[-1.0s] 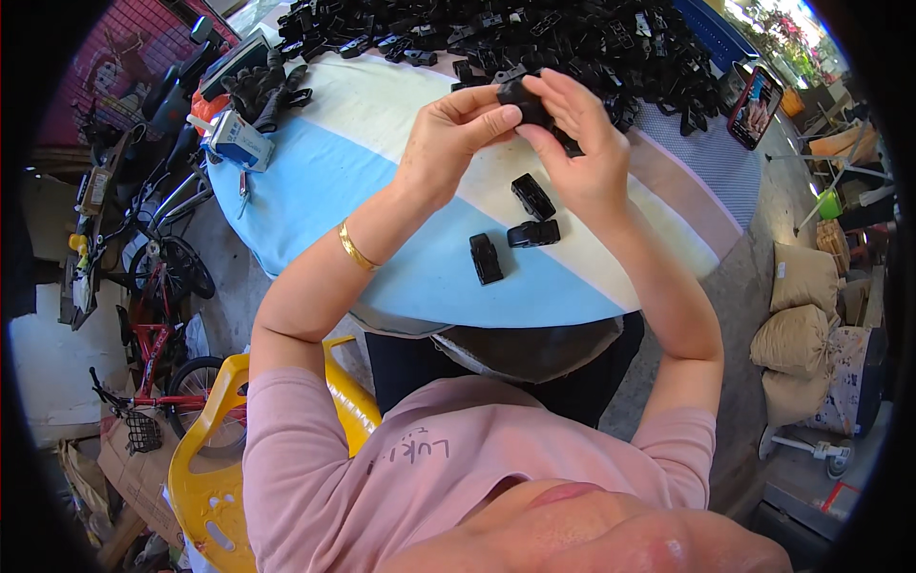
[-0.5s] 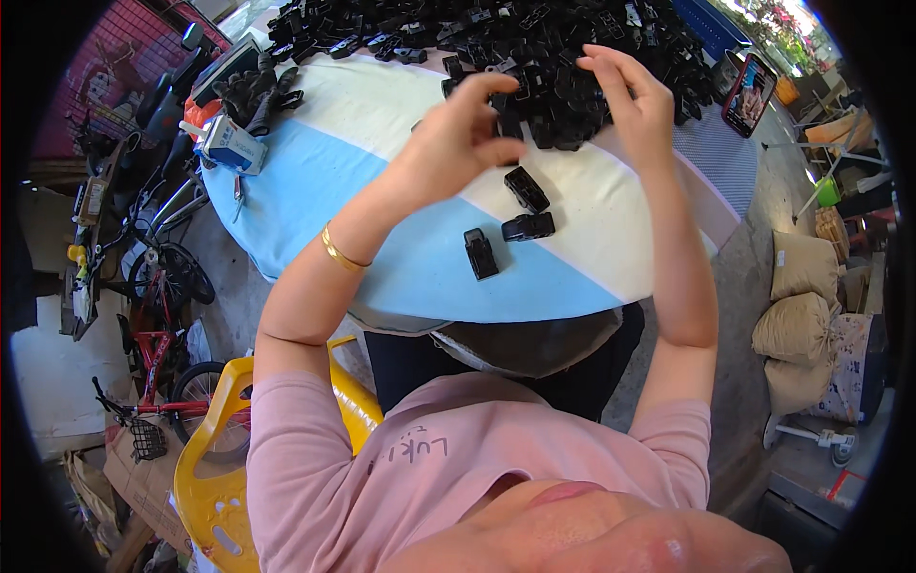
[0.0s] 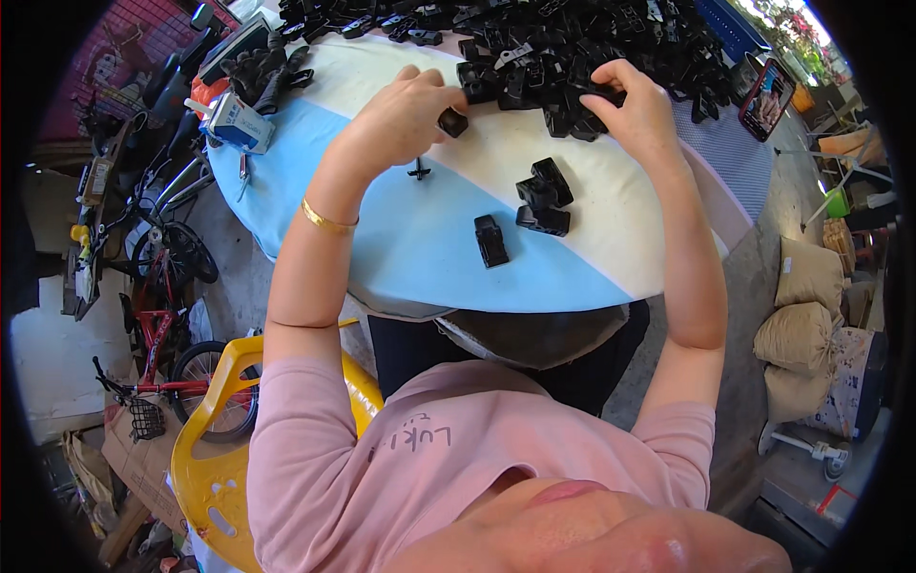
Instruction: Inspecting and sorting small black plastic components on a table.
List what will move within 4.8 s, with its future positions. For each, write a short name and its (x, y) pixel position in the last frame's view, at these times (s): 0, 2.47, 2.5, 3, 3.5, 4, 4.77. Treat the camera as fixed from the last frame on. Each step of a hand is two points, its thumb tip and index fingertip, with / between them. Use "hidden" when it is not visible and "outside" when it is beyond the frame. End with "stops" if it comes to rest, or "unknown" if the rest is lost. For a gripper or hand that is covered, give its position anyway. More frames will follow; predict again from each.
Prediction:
black plastic component: (452, 122) (479, 206) stops
black plastic component: hidden (562, 85) (561, 85) (555, 94) (537, 137) (518, 193) (518, 193)
black plastic component: hidden hidden hidden hidden (477, 95) (485, 80) (540, 95)
black plastic component: hidden hidden hidden hidden hidden (566, 127) (551, 102)
left hand: (445, 129)/(465, 104) (547, 96)/(556, 73) (545, 94)/(554, 72) (546, 93)/(542, 75) (536, 147)/(540, 127) (512, 84)/(496, 60) (538, 89)/(542, 84)
right hand: (589, 99)/(597, 75) (563, 98)/(569, 68) (562, 99)/(568, 68) (543, 111)/(557, 84) (613, 108)/(604, 84) (583, 125)/(575, 111) (564, 96)/(557, 79)

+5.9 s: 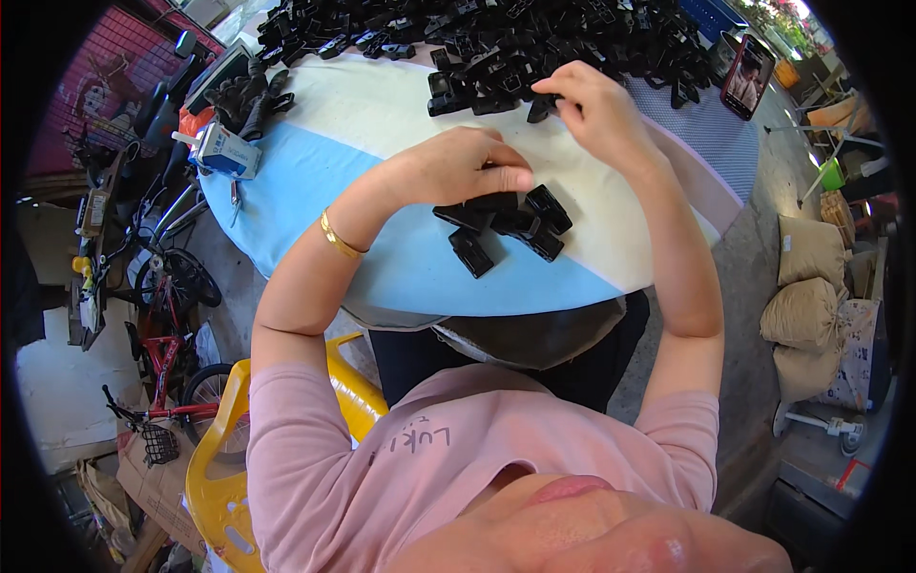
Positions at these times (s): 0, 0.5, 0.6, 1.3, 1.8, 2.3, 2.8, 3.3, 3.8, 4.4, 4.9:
black plastic component: (494, 103) (500, 116) (495, 120) (519, 121) (515, 108) (511, 100) (534, 189) (527, 198) (527, 198) (527, 198) hidden
black plastic component: hidden hidden hidden hidden hidden hidden hidden (575, 114) (529, 79) (515, 90) (557, 197)
left hand: (524, 184)/(519, 162) (496, 124)/(484, 105) (497, 133)/(481, 119) (508, 145)/(506, 114) (513, 127)/(499, 113) (514, 115)/(513, 82) (533, 182)/(538, 164) (502, 87)/(523, 65) (517, 88)/(521, 69) (518, 88)/(523, 76) (549, 174)/(556, 137)
right hand: (564, 98)/(542, 82) (550, 115)/(538, 96) (546, 115)/(538, 93) (545, 114)/(539, 100) (538, 101)/(529, 84) (523, 108)/(519, 91) (590, 73)/(590, 63) (578, 120)/(583, 103) (543, 92)/(547, 61) (523, 96)/(527, 60) (621, 102)/(616, 83)

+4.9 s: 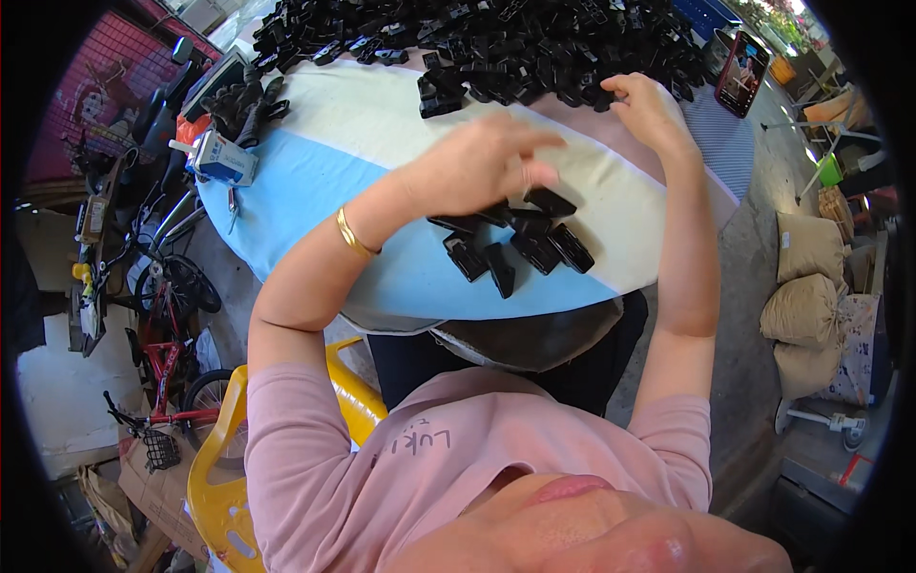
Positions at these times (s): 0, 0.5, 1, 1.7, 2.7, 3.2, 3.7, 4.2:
black plastic component: hidden (451, 82) (507, 98) (522, 78) (532, 200) stops
black plastic component: hidden hidden hidden hidden (522, 102) (494, 85) (498, 74) (487, 76)
left hand: (543, 176)/(550, 139) (467, 82)/(441, 69) (491, 75)/(502, 83) (507, 87)/(516, 64) (513, 171)/(505, 136) (453, 113)/(456, 92) (490, 86)/(486, 69) (489, 80)/(495, 70)
right hand: (616, 103)/(610, 83) (601, 123)/(610, 107) (508, 116)/(525, 92) (537, 89)/(547, 55) (511, 105)/(508, 87) (505, 101)/(510, 71) (511, 93)/(515, 61) (507, 90)/(514, 59)

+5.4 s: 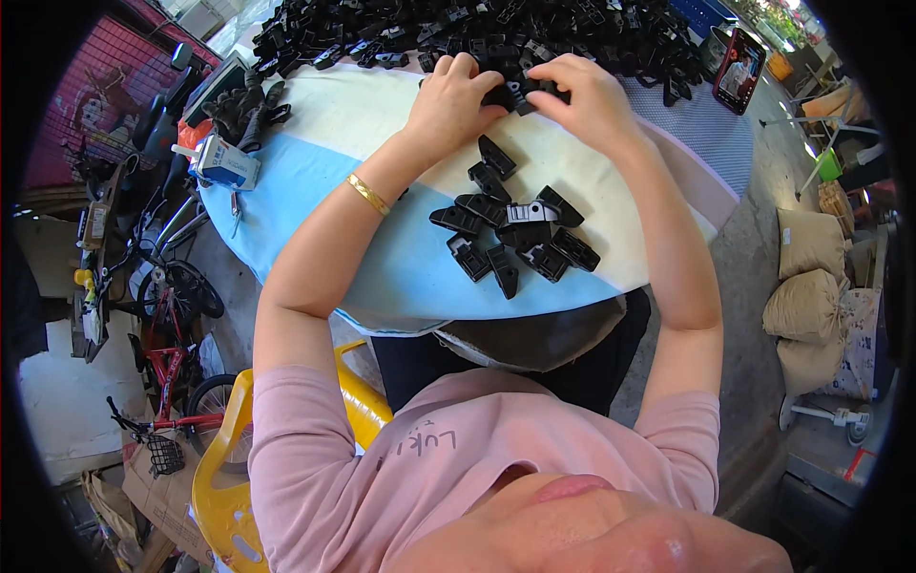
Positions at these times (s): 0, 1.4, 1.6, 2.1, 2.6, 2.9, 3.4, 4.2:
black plastic component: (504, 96) (505, 76) (502, 85) (535, 159) (530, 177) stops
black plastic component: hidden hidden hidden (479, 93) (476, 87) (471, 86) (496, 107) (503, 100)
left hand: (499, 114)/(496, 83) (500, 87)/(495, 66) (505, 88)/(498, 65) (537, 181)/(547, 125) (490, 93)/(474, 71) (475, 81)/(468, 69) (487, 78)/(506, 98) (510, 113)/(516, 88)
right hand: (542, 92)/(540, 70) (522, 91)/(519, 61) (511, 98)/(512, 67) (608, 52)/(604, 44) (601, 100)/(587, 79) (576, 87)/(571, 60) (524, 117)/(509, 90) (523, 106)/(511, 82)

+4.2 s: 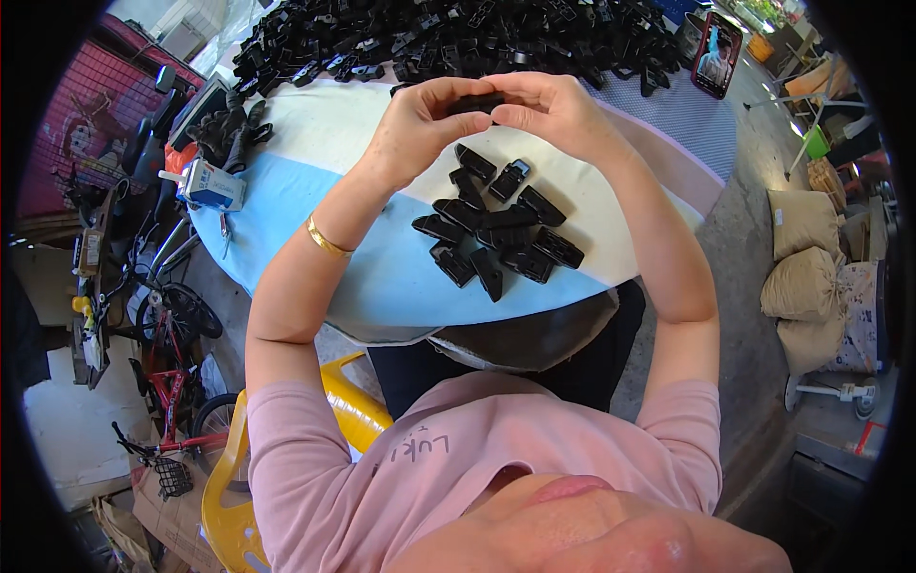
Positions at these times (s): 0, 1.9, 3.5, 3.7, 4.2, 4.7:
black plastic component: (475, 105) (502, 190) (502, 190) hidden hidden hidden
black plastic component: hidden (431, 79) (469, 92) (500, 147) (524, 230) (533, 255)
black plastic component: hidden hidden hidden hidden (549, 75) (535, 94)
left hand: (483, 117)/(488, 91) (427, 93)/(428, 73) (473, 96)/(478, 62) (511, 169)/(530, 121) (518, 256)/(552, 213) (450, 93)/(452, 80)
right hand: (496, 109)/(483, 86) (526, 104)/(506, 81) (527, 53)/(509, 51) (550, 57)/(554, 47) (538, 81)/(553, 65) (538, 95)/(546, 83)

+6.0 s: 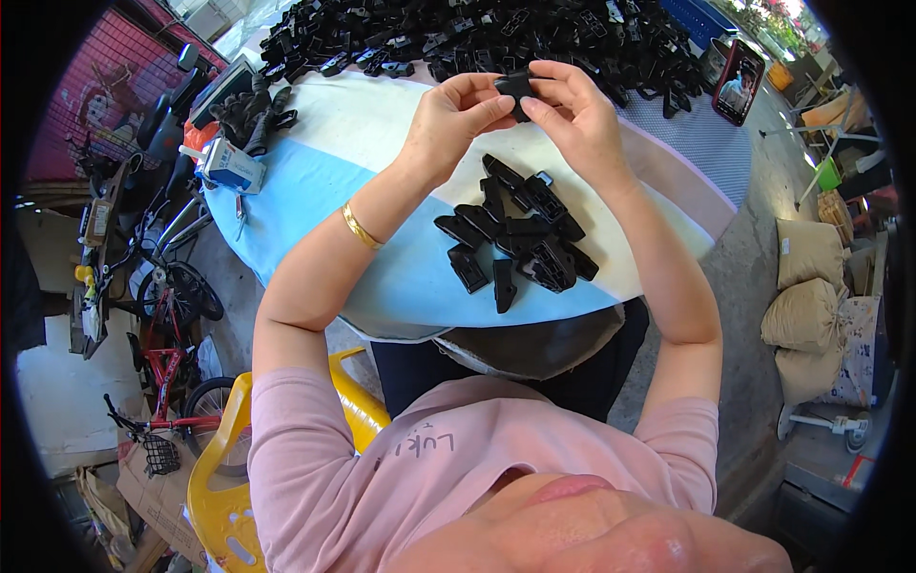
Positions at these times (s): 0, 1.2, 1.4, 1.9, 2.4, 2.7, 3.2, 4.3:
black plastic component: (515, 92) (549, 202) (549, 202) (549, 202) (549, 202) (549, 202) hidden hidden
black plastic component: hidden (455, 80) (454, 89) (510, 102) (510, 98) (496, 106) (527, 175) (511, 165)
left hand: (507, 97)/(506, 84) (470, 90)/(454, 70) (467, 97)/(458, 79) (510, 125)/(511, 73) (511, 104)/(507, 78) (498, 99)/(496, 75) (547, 186)/(547, 157) (500, 99)/(486, 80)
right hand: (526, 102)/(527, 74) (565, 102)/(568, 80) (557, 101)/(558, 70) (529, 114)/(520, 86) (521, 115)/(528, 73) (511, 113)/(515, 80) (612, 90)/(616, 66) (553, 92)/(546, 76)

